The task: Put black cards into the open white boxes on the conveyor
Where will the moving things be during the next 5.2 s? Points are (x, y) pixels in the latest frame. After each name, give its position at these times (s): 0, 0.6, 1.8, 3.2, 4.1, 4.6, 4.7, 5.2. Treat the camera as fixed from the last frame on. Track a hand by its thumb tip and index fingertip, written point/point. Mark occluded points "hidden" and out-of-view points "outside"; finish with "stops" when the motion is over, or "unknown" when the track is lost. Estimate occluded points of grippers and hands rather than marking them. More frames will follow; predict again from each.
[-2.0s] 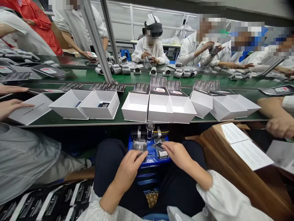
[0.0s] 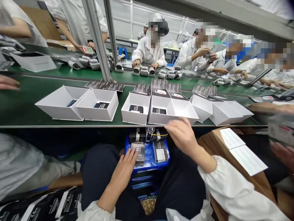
open white box: (186, 110) (186, 110) (186, 110) (148, 104) (100, 111) stops
open white box: (202, 107) (202, 107) (202, 107) (168, 104) (133, 113) (130, 113) stops
open white box: (224, 113) (224, 113) (224, 113) (190, 104) (158, 114) stops
open white box: (240, 111) (240, 111) (240, 111) (211, 103) (183, 112) stops
open white box: hidden (253, 111) (253, 111) (220, 105) (202, 112) stops
open white box: hidden hidden hidden (242, 103) (223, 110) stops
black cards with white label: (160, 152) (160, 150) (107, 112) stops
black cards with white label: hidden hidden (158, 148) (130, 114) stops
left hand: (125, 164)/(138, 152) (143, 165)/(150, 163) (136, 163)/(146, 160) (166, 111)/(160, 108) (131, 127)/(135, 120) unknown
right hand: (165, 130)/(161, 128) (162, 154)/(164, 157) (162, 156)/(163, 157) (227, 108)/(223, 114) (183, 135)/(180, 133) (157, 155)/(156, 149) (157, 156)/(155, 150) (160, 153)/(161, 158)

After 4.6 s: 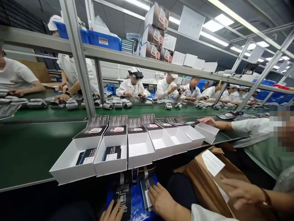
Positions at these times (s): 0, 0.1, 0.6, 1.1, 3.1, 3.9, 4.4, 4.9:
open white box: (77, 160) (77, 160) (77, 160) (77, 160) (77, 160) (77, 160) (39, 165) outside
open white box: (112, 153) (112, 153) (112, 153) (112, 153) (112, 153) (112, 153) (88, 162) outside
open white box: (140, 149) (140, 149) (140, 149) (140, 149) (140, 149) (140, 149) (121, 156) outside
open white box: (162, 143) (162, 143) (162, 143) (162, 143) (162, 143) (162, 143) (147, 151) (37, 148)
open white box: (178, 139) (178, 139) (178, 139) (178, 139) (178, 139) (178, 139) (166, 147) (81, 146)
black cards with white label: (148, 192) (148, 192) (148, 195) (138, 143) (141, 148) (141, 148) (141, 148) hidden
black cards with white label: hidden hidden hidden hidden (150, 192) (175, 131) (79, 148) (79, 148)
right hand: (150, 203)/(147, 193) (150, 204)/(147, 195) (149, 198)/(151, 206) (149, 148)/(144, 145) (155, 201)/(155, 204) (185, 142)/(180, 138) (162, 161)/(161, 159) (85, 188)/(80, 182)

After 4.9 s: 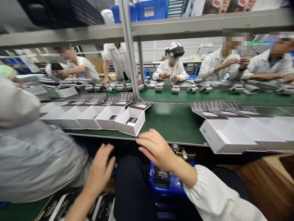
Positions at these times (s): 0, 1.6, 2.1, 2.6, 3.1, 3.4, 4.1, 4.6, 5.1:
open white box: (221, 135) (221, 135) (161, 127) (150, 129) stops
open white box: (250, 134) (250, 134) (186, 127) (176, 129) stops
open white box: (276, 132) (276, 132) (210, 130) (202, 130) stops
open white box: hidden outside (246, 129) (231, 131) stops
black cards with white label: hidden hidden (189, 172) (189, 172) (188, 173) (186, 177) (173, 129) stops
black cards with white label: hidden hidden hidden hidden hidden hidden (188, 173) (196, 180) (196, 129)
left hand: (113, 160)/(114, 148) (213, 165)/(225, 154) (181, 144)/(186, 132) (163, 172)/(171, 163) (159, 179)/(171, 174) (177, 179)/(186, 173) (156, 181)/(167, 175) (192, 182)/(202, 176) (161, 175)/(171, 165)
right hand: (143, 150)/(139, 144) outside (223, 141)/(225, 140) (200, 177)/(199, 175) (196, 182)/(198, 186) (193, 183)/(183, 174) (193, 184)/(190, 183) (202, 179)/(193, 173) (203, 154)/(200, 149)

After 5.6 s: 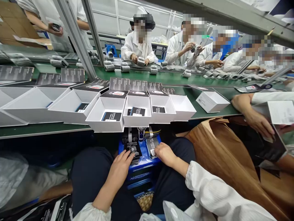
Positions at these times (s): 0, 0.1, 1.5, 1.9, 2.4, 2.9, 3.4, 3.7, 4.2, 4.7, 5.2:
open white box: (74, 106) (74, 106) (37, 116) hidden hidden hidden hidden hidden hidden hidden hidden
open white box: (107, 114) (107, 114) (74, 108) (49, 97) outside outside outside outside hidden hidden hidden
open white box: (137, 110) (137, 110) (112, 108) (72, 104) (28, 110) stops
open white box: (162, 108) (162, 108) (141, 109) (101, 105) (102, 106) (98, 105) (76, 109) stops
open white box: (182, 107) (182, 107) (162, 106) (129, 101) (128, 105) (128, 105) (111, 104) (109, 106) (110, 109) stops
open white box: (212, 101) (212, 101) (212, 101) (212, 101) (209, 100) (155, 111) (139, 109) stops
open white box: hidden hidden (223, 96) (223, 96) (229, 93) (177, 94) (169, 94) (163, 109) stops
black cards with white label: (153, 147) (153, 146) (116, 110) stops
black cards with white label: hidden hidden (153, 148) (153, 148) (153, 148) (153, 148) (153, 148) (153, 148) (153, 148) (153, 146) (138, 102)
left hand: (124, 161)/(134, 154) (125, 160)/(135, 154) (74, 125)/(65, 121) unknown
right hand: (156, 152)/(157, 154) (156, 153)/(158, 155) (149, 116)/(147, 114) (115, 115)/(114, 112) (214, 89)/(212, 89) (160, 112)/(164, 113) (175, 104)/(172, 107) (169, 113)/(166, 113) (157, 151)/(155, 149) (155, 153)/(157, 155) (148, 112)/(140, 108)

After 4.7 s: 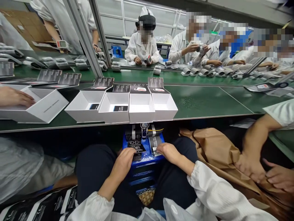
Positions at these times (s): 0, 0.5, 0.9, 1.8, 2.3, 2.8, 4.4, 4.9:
open white box: (85, 107) (85, 107) (85, 107) (85, 107) (65, 115) (27, 114) (7, 109) (7, 109)
open white box: (115, 107) (115, 107) (115, 107) (115, 107) (98, 115) (63, 115) (41, 109) (41, 109)
open white box: (142, 107) (142, 107) (142, 107) (142, 107) (129, 115) (96, 115) (73, 110) (73, 110)
open white box: (164, 106) (164, 106) (164, 106) (164, 106) (153, 113) (121, 113) (106, 109) (106, 109)
black cards with white label: (155, 145) (141, 101) (138, 112) stops
black cards with white label: hidden (155, 146) (155, 146) (162, 100) (107, 110) stops
left hand: (133, 155)/(138, 153) (129, 145)/(132, 138) (127, 161)/(137, 150) (122, 120)/(116, 106) (93, 127)/(89, 120) (54, 126)/(46, 114) (43, 217)/(51, 200) outside/(39, 208)
right hand: (158, 151)/(159, 154) (150, 110)/(143, 107) (157, 152)/(157, 150) (170, 112)/(164, 109) (157, 108)/(156, 111) (127, 110)/(126, 108) unknown

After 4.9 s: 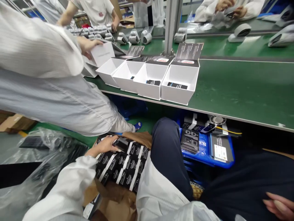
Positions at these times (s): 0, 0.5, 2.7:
bundle of black cards: (120, 145) (214, 220) (190, 134)
white paper band: (116, 143) (209, 210) (277, 134)
left hand: (119, 150)/(119, 142) (184, 175)/(200, 180) (191, 126)/(193, 128)

